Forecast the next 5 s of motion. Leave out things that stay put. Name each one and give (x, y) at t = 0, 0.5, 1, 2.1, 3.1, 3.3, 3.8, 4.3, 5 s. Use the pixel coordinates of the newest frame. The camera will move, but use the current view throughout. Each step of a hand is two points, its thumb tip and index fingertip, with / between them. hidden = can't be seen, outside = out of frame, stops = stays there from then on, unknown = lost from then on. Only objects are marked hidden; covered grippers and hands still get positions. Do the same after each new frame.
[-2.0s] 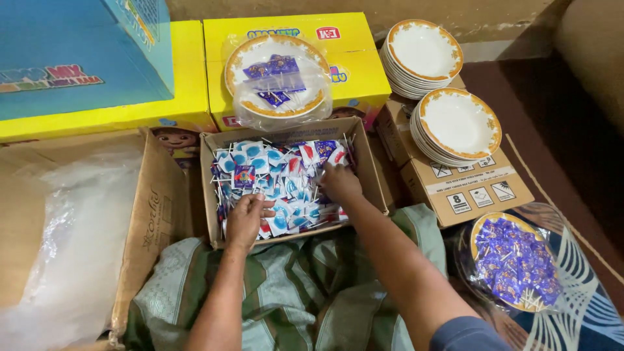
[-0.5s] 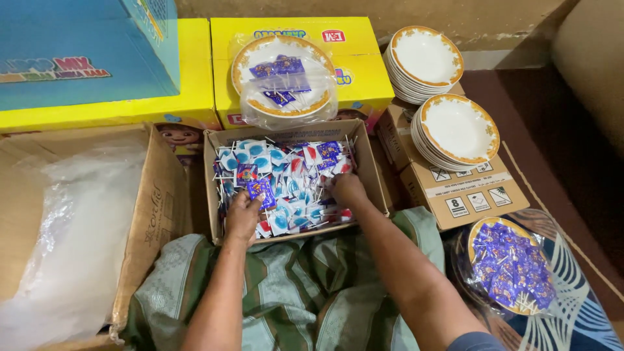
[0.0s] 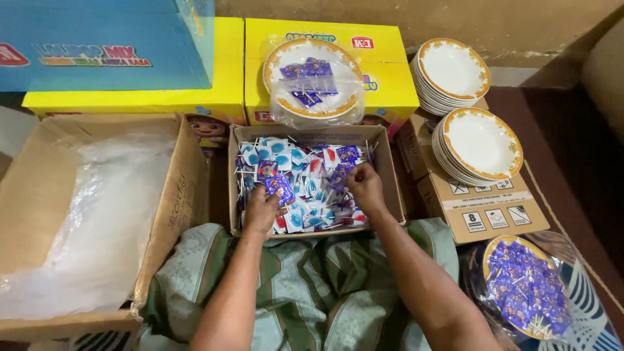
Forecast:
left hand: (281, 190)/(278, 184) (291, 194)/(286, 186) (289, 193)/(282, 187) (282, 189)/(274, 183) (274, 184)/(263, 180) (274, 184)/(264, 180) (273, 187)/(267, 183) (276, 186)/(269, 182) (279, 187)/(265, 178)
right hand: (349, 177)/(351, 174) (301, 192)/(302, 178) (339, 193)/(340, 186) (323, 190)/(322, 183) (293, 206)/(294, 199) (293, 208)/(294, 200) (298, 205)/(296, 202) (296, 208)/(294, 207) (336, 185)/(337, 183)

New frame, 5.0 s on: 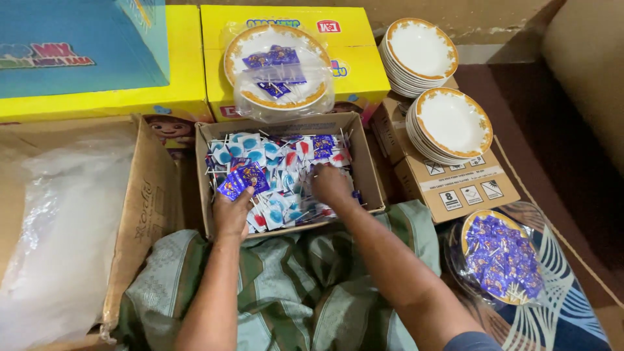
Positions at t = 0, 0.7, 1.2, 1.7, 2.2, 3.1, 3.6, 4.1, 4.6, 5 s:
bunch of purple-wrapped lollipops: (244, 181) (245, 182) (241, 183) (246, 183) (241, 180) (267, 197) (296, 141) (280, 79) (282, 77) hidden
left hand: (254, 186)/(239, 178) (255, 186)/(241, 182) (258, 188)/(247, 181) (256, 192)/(247, 181) (246, 181)/(237, 177) (262, 189)/(258, 180) (249, 182)/(255, 181) (254, 189)/(256, 185) (258, 191)/(259, 189) (257, 192)/(260, 190)
right hand: (314, 178)/(315, 176) (333, 165)/(331, 162) (255, 182)/(264, 177) (261, 188)/(252, 184) (268, 184)/(267, 186) (280, 206)/(284, 217) (310, 159)/(309, 176) (302, 80)/(294, 93) (297, 97)/(303, 93) (284, 103)/(289, 90)

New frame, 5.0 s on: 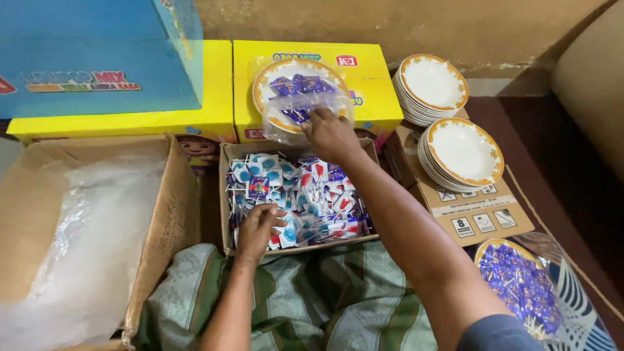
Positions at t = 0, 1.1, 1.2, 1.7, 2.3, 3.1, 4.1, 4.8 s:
bunch of purple-wrapped lollipops: hidden hidden (301, 204) (281, 205) (277, 205) (267, 198) stops
left hand: (274, 209)/(276, 206) (280, 204)/(278, 202) (283, 206)/(278, 198) (275, 210)/(269, 207) (278, 210)/(273, 201) (276, 205)/(266, 197) stops
right hand: (304, 127)/(308, 115) (319, 192)/(322, 188) (301, 202)/(302, 200) (331, 204)/(332, 196) (333, 210)/(333, 205) (307, 202)/(307, 207) (336, 196)/(337, 188) (300, 204)/(299, 200)

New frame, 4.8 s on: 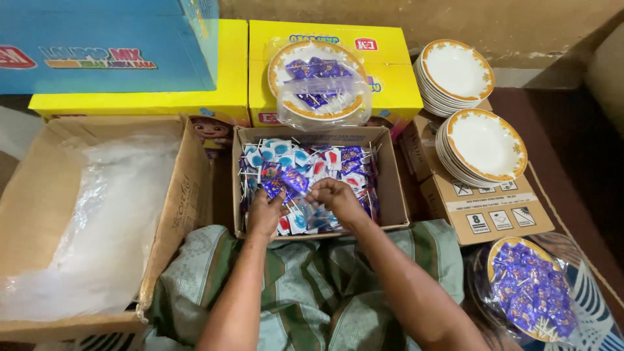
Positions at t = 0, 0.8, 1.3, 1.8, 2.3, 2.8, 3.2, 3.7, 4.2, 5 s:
left hand: (285, 190)/(279, 186) (280, 191)/(272, 186) (283, 191)/(276, 187) (284, 189)/(275, 183) (281, 188)/(270, 187) (282, 190)/(272, 187) (280, 190)/(270, 186) (281, 189)/(272, 185) (275, 188)/(266, 182) (275, 191)/(269, 180)
right hand: (311, 193)/(310, 189) (344, 184)/(341, 185) (356, 178)/(356, 169) (300, 197)/(295, 189) (293, 205)/(286, 194) (333, 195)/(329, 187) (341, 190)/(339, 186) (350, 170)/(354, 169) (293, 196)/(296, 197) (299, 196)/(302, 197)

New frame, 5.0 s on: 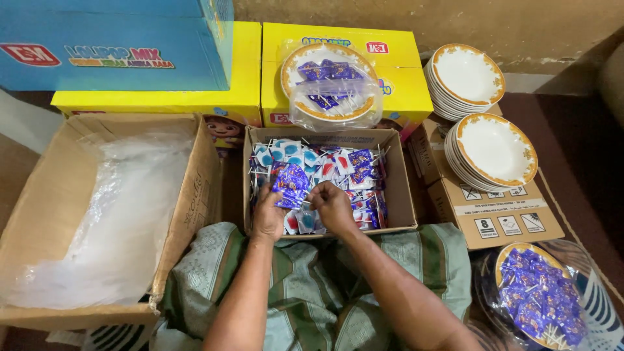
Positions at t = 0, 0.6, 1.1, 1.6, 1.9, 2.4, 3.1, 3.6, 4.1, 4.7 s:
bunch of purple-wrapped lollipops: (291, 186) (300, 200) (331, 168) (342, 103) (342, 94) (333, 79) (324, 79) hidden hidden hidden
left hand: (284, 190)/(279, 179) (295, 193)/(293, 185) (285, 184)/(294, 181) (286, 177)/(291, 178) (299, 108)/(288, 96) (301, 92)/(297, 87) (297, 98)/(292, 88) (297, 103)/(290, 90) (308, 198)/(299, 198) (315, 203)/(305, 204)
right hand: (308, 196)/(311, 197) (319, 207)/(316, 211) (355, 184)/(351, 190) (366, 116)/(365, 122) (365, 106)/(362, 113) (341, 93)/(338, 94) (309, 101)/(325, 100) (302, 103)/(318, 112) (364, 176)/(374, 166) (357, 194)/(353, 191)

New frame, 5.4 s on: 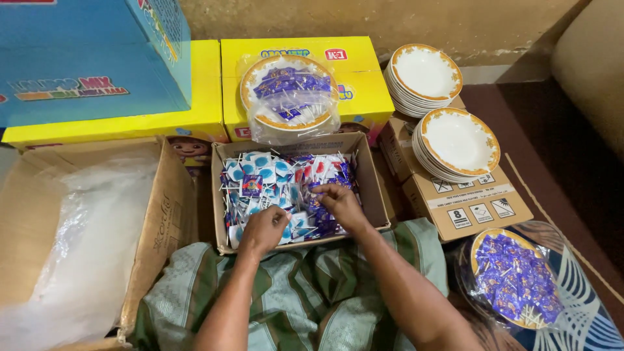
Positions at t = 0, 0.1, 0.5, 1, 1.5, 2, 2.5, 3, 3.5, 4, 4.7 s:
bunch of purple-wrapped lollipops: (314, 196) (310, 200) (282, 207) (265, 206) (270, 204) (276, 200) (270, 210) (264, 206) stops
left hand: (288, 217)/(287, 216) (292, 220)/(287, 215) (273, 212)/(272, 209) (253, 206)/(253, 197) (264, 208)/(265, 204) (259, 206)/(260, 196) (269, 207)/(264, 197) (261, 203)/(255, 198) (262, 202)/(256, 195) stops
right hand: (317, 197)/(311, 187) (310, 203)/(311, 188) (301, 210)/(294, 199) (332, 204)/(328, 200) (324, 189)/(321, 192) (298, 200)/(296, 211) (287, 212)/(289, 227) (335, 209)/(335, 206) (317, 193)/(317, 191) (293, 202)/(292, 202) (351, 180)/(359, 182)

